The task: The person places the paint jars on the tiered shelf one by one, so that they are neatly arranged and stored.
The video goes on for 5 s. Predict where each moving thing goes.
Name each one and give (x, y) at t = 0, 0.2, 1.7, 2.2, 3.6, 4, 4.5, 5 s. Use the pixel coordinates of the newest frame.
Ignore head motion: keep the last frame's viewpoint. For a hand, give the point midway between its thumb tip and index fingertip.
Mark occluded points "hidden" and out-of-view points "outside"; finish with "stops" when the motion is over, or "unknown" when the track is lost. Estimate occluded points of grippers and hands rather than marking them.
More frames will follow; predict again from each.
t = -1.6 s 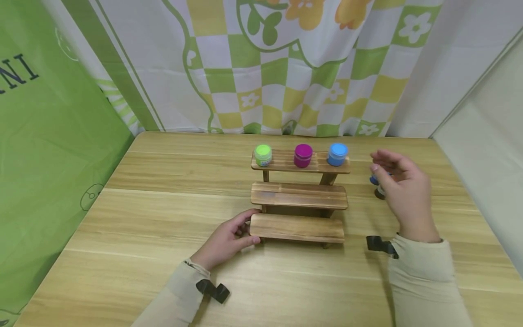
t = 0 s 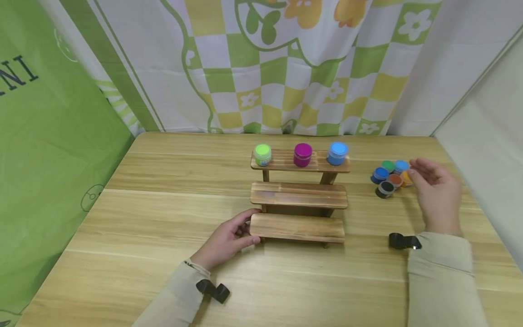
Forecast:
orange paint jar: (406, 178) (406, 178) (411, 178) (414, 170) (384, 161) (362, 167) (328, 180) (297, 197)
right hand: (413, 164) (412, 167) (411, 173) (417, 167) (387, 159) (367, 168) (332, 182) (301, 197)

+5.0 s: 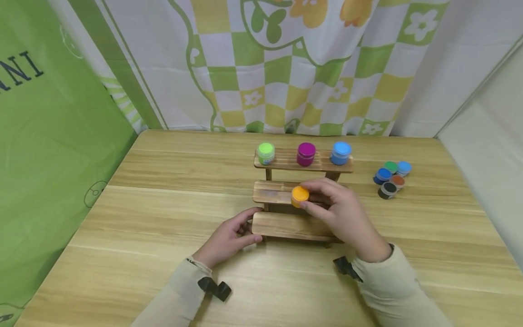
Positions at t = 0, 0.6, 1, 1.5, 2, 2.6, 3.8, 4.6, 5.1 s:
orange paint jar: (300, 196) (291, 194) (284, 190) (270, 187) stops
right hand: (304, 196) (296, 195) (289, 192) (277, 194) (286, 192) (308, 195) (397, 162) (405, 177) (401, 179)

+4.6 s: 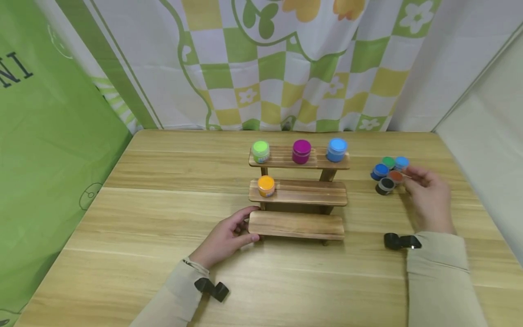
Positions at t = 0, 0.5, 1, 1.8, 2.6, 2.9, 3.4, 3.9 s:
reddish-brown paint jar: (395, 178) (395, 178) (393, 178) (394, 177) (398, 172) (399, 167) (401, 162) (399, 158)
right hand: (402, 173) (399, 175) (401, 174) (394, 175) (402, 168) (404, 165) (406, 157) (405, 154)

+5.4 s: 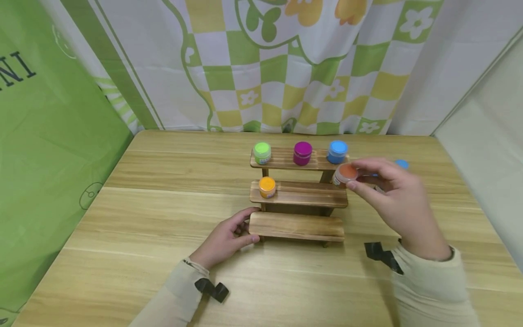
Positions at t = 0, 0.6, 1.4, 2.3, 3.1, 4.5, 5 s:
reddish-brown paint jar: (345, 174) (322, 185) (299, 192) stops
right hand: (353, 177) (328, 186) (304, 192) (308, 190) (327, 194) (349, 187) (358, 181)

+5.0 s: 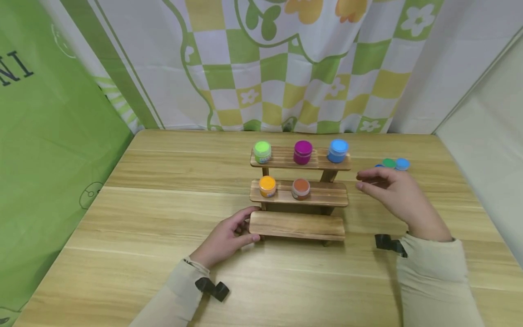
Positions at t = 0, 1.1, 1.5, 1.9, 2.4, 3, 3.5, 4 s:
right hand: (359, 180) (376, 171) (377, 172) (379, 174) (381, 175) (382, 181) (382, 181) (377, 178)

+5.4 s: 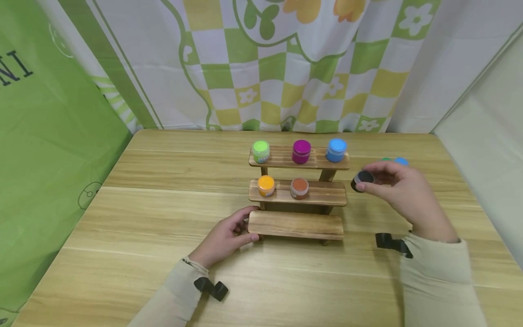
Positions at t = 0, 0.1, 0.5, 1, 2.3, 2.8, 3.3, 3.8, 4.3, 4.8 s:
black paint jar: (362, 181) (359, 183) (350, 186) (344, 188) (336, 187) stops
right hand: (362, 179) (359, 180) (350, 183) (345, 187) (342, 188) (355, 181) (365, 168) (372, 162) (375, 162) (377, 164)

